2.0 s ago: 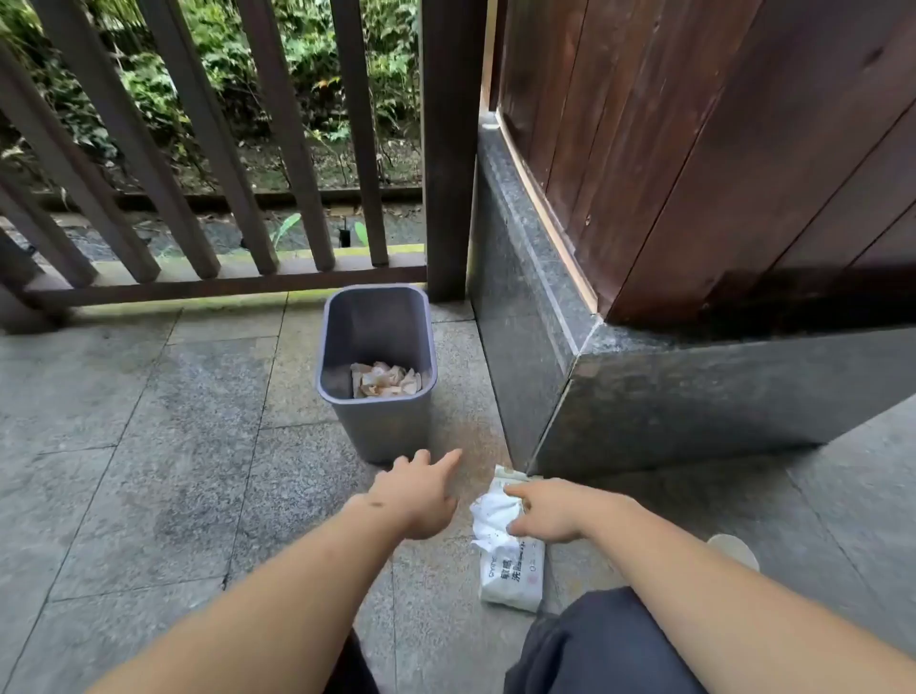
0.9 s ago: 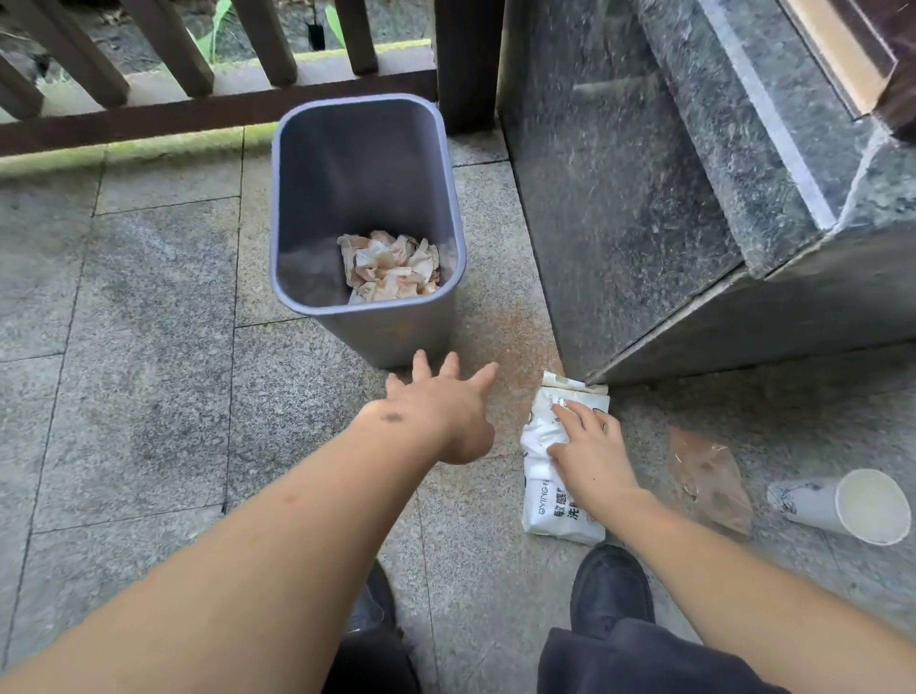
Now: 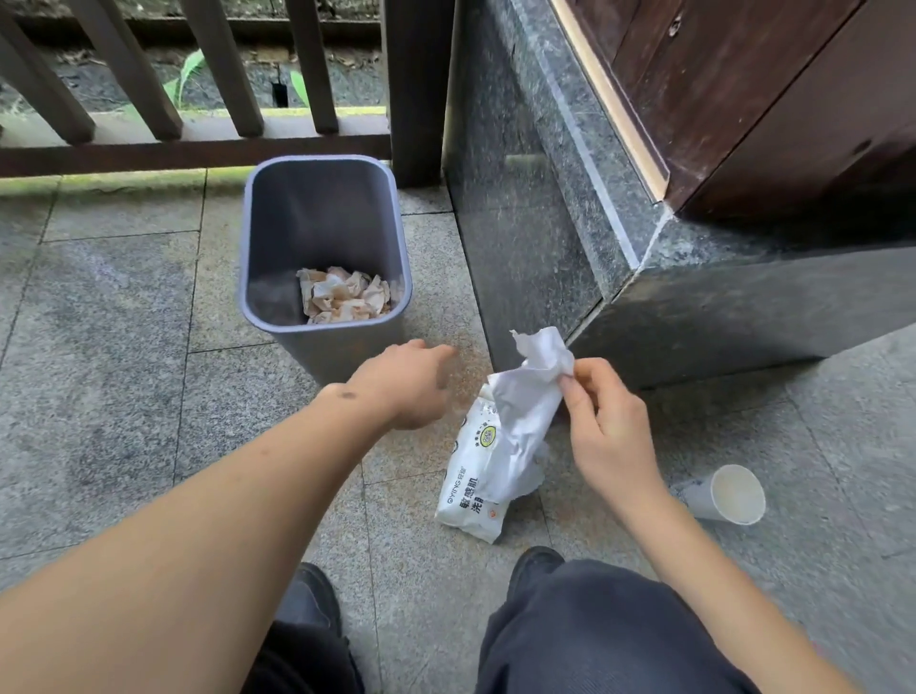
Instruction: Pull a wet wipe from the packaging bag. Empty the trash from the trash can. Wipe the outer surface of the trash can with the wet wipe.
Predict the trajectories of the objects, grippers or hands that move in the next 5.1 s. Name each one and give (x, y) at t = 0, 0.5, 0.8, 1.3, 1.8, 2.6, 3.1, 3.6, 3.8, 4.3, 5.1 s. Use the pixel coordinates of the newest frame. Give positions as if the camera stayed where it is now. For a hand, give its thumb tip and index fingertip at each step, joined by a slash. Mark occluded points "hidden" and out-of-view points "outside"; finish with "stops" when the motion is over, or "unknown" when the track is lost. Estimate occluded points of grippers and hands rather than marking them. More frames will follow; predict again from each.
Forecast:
gray plastic trash can: (326, 265) (326, 265) (323, 257) (299, 300) (320, 437) (331, 443) (314, 447) (330, 441) (326, 439) (302, 439) (308, 439)
white wet wipe: (528, 393) (451, 321) (465, 320) (468, 306) (486, 329) (464, 355) (404, 331) (347, 357) (401, 361) (417, 395) (408, 388)
left hand: (445, 385)/(451, 352) (378, 351)/(392, 304) (376, 326)/(393, 303) (354, 335)/(399, 298) (295, 333)/(315, 261) (314, 327)/(317, 269) (277, 329)/(272, 265) (330, 335)/(313, 271) (300, 317)/(279, 255) (270, 310)/(248, 256) (310, 399)/(243, 304)
right hand: (569, 374)/(557, 378) (443, 265)/(469, 280) (460, 281)/(476, 290) (482, 237)/(483, 272) (489, 250)/(486, 282) (436, 250)/(484, 286) (487, 335)/(438, 343) (419, 302)/(371, 283) (438, 313)/(379, 308) (425, 316)/(438, 337) (392, 361)/(417, 365)

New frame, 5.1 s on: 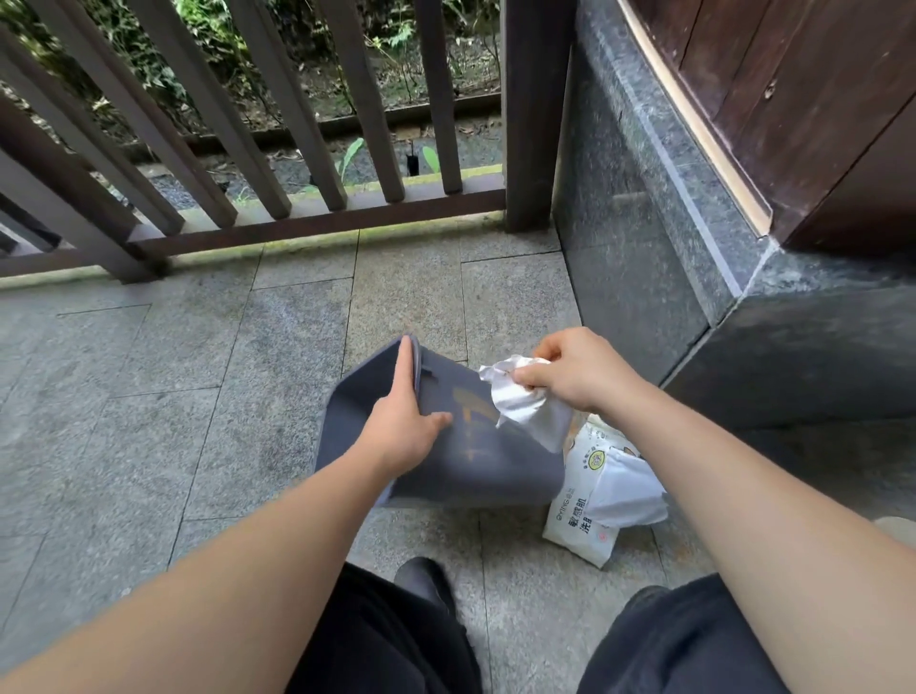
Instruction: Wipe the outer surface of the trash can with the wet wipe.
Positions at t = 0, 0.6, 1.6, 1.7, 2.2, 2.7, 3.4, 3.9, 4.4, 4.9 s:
gray plastic trash can: (444, 438) (444, 423) (446, 415) (445, 412) (445, 414) (448, 415) (442, 417) (440, 418) (449, 414) (447, 409)
white wet wipe: (527, 399) (525, 409) (543, 381) (532, 378) (523, 378) (516, 377) (485, 420) (547, 418) (445, 360) (535, 410)
left hand: (446, 406)/(403, 331) (439, 374)/(400, 306) (428, 368)/(387, 306) (432, 370)/(394, 307) (427, 370)/(391, 307) (435, 368)/(402, 304) (432, 369)/(402, 307) (431, 369)/(392, 310) (423, 342)/(410, 311) (429, 348)/(419, 308)
right hand: (514, 376)/(534, 381) (530, 384)/(531, 390) (555, 365)/(563, 370) (540, 369)/(544, 375) (530, 387)/(529, 379) (526, 392)/(523, 357) (482, 482)/(477, 414) (525, 421)/(537, 407) (434, 399)/(429, 362) (527, 419)/(531, 401)

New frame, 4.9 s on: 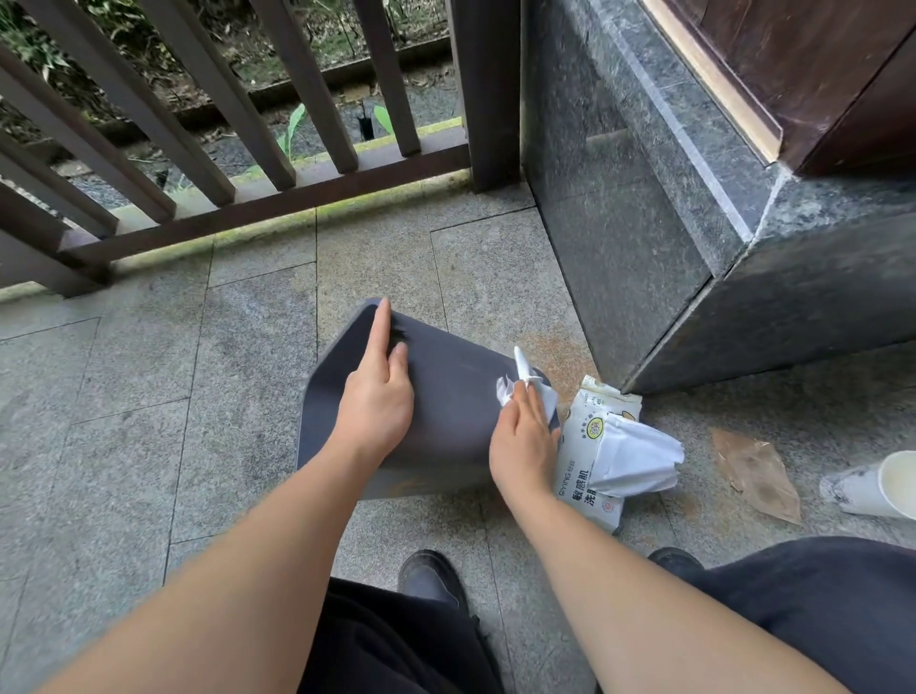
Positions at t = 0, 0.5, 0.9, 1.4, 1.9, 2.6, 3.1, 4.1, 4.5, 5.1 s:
gray plastic trash can: (426, 403) (422, 407) (421, 405) (418, 400) (423, 406) (429, 405) (430, 409) (407, 357) (415, 359) (436, 389)
white wet wipe: (525, 388) (429, 355) (548, 403) (427, 350) (546, 401) (517, 401) (541, 312) (523, 267) (517, 277) (524, 293)
left hand: (397, 339)/(381, 294) (391, 344)/(379, 300) (394, 350)/(383, 297) (399, 336)/(386, 295) (414, 353)/(407, 293) (414, 353)/(401, 294) (415, 343)/(380, 268) (349, 319)/(300, 252) (366, 314)/(336, 230) (383, 340)/(351, 266)
right hand: (518, 400)/(519, 379) (424, 397)/(419, 355) (542, 421)/(548, 402) (415, 411)/(412, 361) (525, 413)/(542, 408) (508, 432)/(515, 393) (563, 338)/(529, 336) (550, 274)/(518, 281) (546, 283)/(514, 293) (563, 297)/(532, 310)

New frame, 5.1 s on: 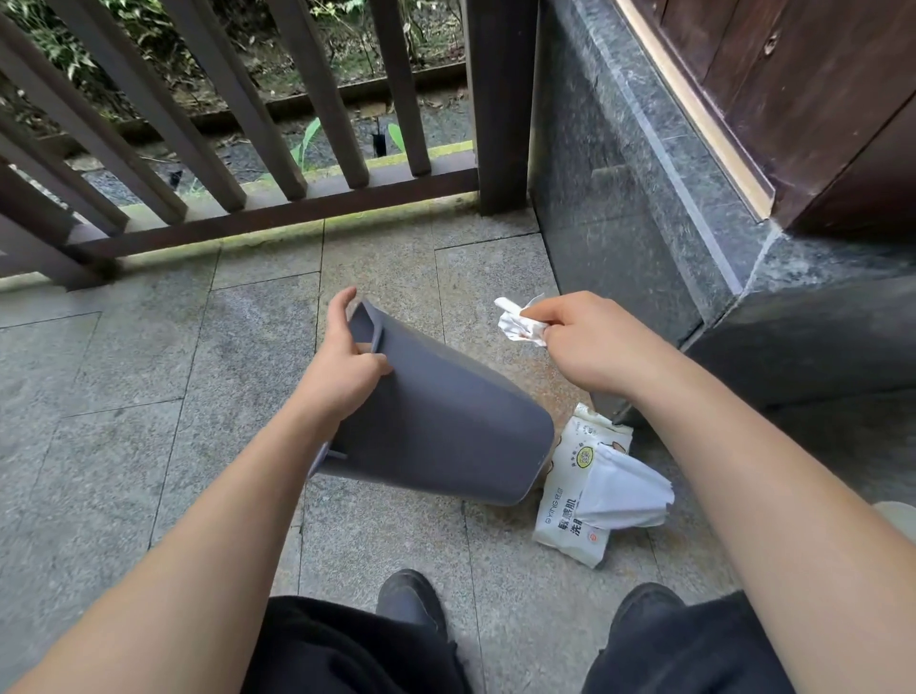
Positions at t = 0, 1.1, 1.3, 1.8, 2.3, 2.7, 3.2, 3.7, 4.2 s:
gray plastic trash can: (429, 411) (429, 416) (439, 385) (461, 348) (421, 329) (455, 367) (432, 337) (438, 343) (425, 330)
white wet wipe: (521, 325) (509, 353) (508, 321) (437, 288) (362, 372) (508, 251) (387, 323) (479, 281) (544, 282)
left hand: (380, 360)/(354, 285) (404, 345)/(405, 273) (387, 314)/(377, 229) (419, 301)/(408, 207) (350, 292)/(325, 206) (407, 309)/(418, 213) (364, 304)/(375, 212) (389, 297)/(402, 201) (354, 291)/(350, 187)
right hand: (558, 332)/(527, 342) (538, 348)/(513, 344) (545, 327)/(518, 341) (466, 338)/(452, 227) (404, 431)/(361, 312) (534, 300)/(543, 206) (425, 400)/(379, 294) (507, 339)/(489, 241) (558, 341)/(561, 257)

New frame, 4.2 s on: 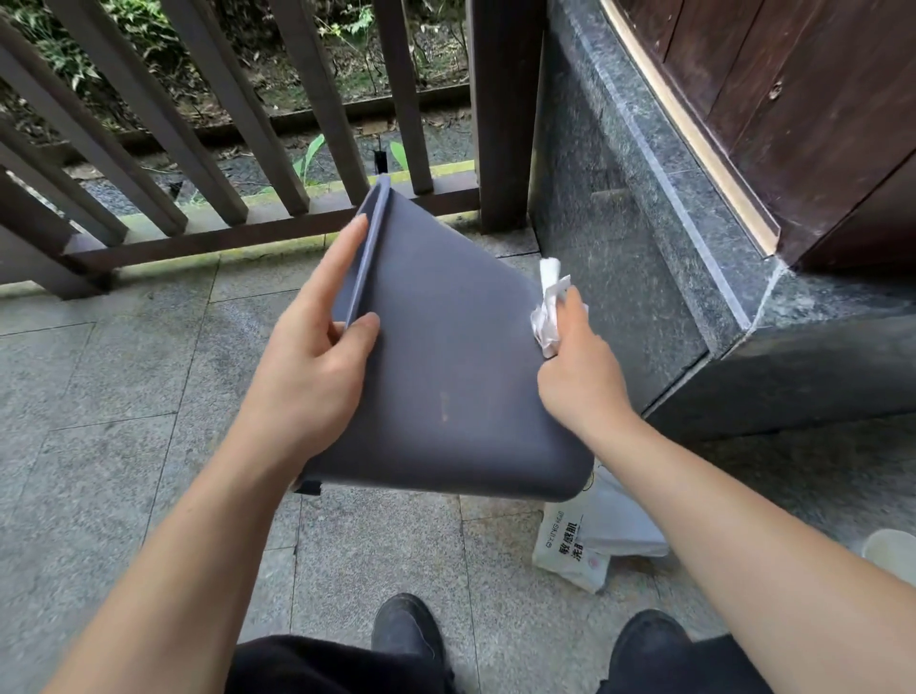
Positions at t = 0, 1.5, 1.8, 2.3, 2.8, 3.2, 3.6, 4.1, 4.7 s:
gray plastic trash can: (437, 358) (397, 333) (402, 341) (442, 390) (429, 419) (406, 401) (409, 436) (411, 466) (390, 491)
white wet wipe: (551, 308) (543, 305) (431, 319) (517, 281) (419, 346) (524, 406) (539, 390) (536, 385) (524, 390)
left hand: (366, 318)/(367, 217) (318, 290)/(273, 192) (343, 295)/(309, 203) (390, 319)/(401, 222) (405, 342)/(415, 256) (399, 344)/(421, 263) (394, 374)/(426, 302) (377, 425)/(412, 344) (414, 398)/(428, 331)
right hand: (564, 367)/(567, 284) (556, 338)/(541, 306) (452, 385)/(424, 316) (530, 326)/(518, 276) (435, 397)/(406, 342) (523, 412)/(531, 434) (575, 398)/(562, 407) (566, 394)/(547, 399) (543, 394)/(523, 380)

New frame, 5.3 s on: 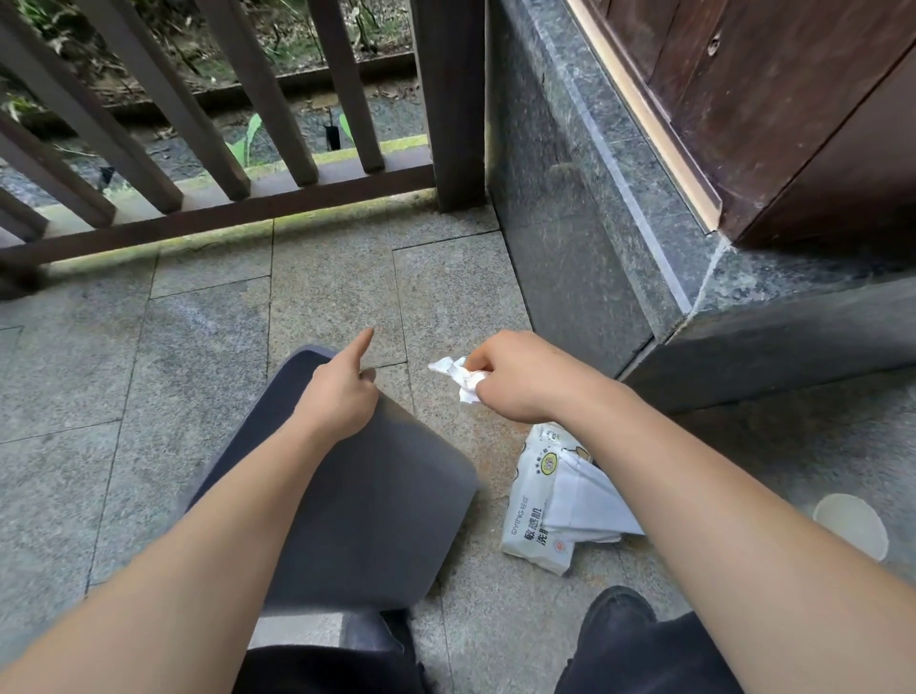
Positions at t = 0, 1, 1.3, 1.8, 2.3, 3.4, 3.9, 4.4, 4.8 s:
gray plastic trash can: (348, 489) (334, 374) (338, 372) (339, 407) (361, 441) (360, 457) (370, 489) (354, 471) (244, 338)
white wet wipe: (459, 376) (344, 291) (353, 299) (389, 306) (498, 303) (352, 318) (375, 388) (328, 467) (425, 357)
left hand: (364, 364)/(368, 318) (302, 288)/(251, 200) (269, 273)/(212, 203) (270, 267)/(199, 210) (246, 285)/(193, 234) (283, 316)/(268, 268) (351, 339)/(298, 292) (256, 380)/(203, 343) (208, 281)/(125, 183)
right hand: (490, 386)/(457, 392) (373, 399)/(336, 301) (415, 387)/(363, 290) (437, 403)/(382, 292) (507, 349)/(488, 323) (396, 380)/(365, 335) (366, 423)/(380, 409) (299, 503)/(325, 477) (437, 374)/(441, 381)

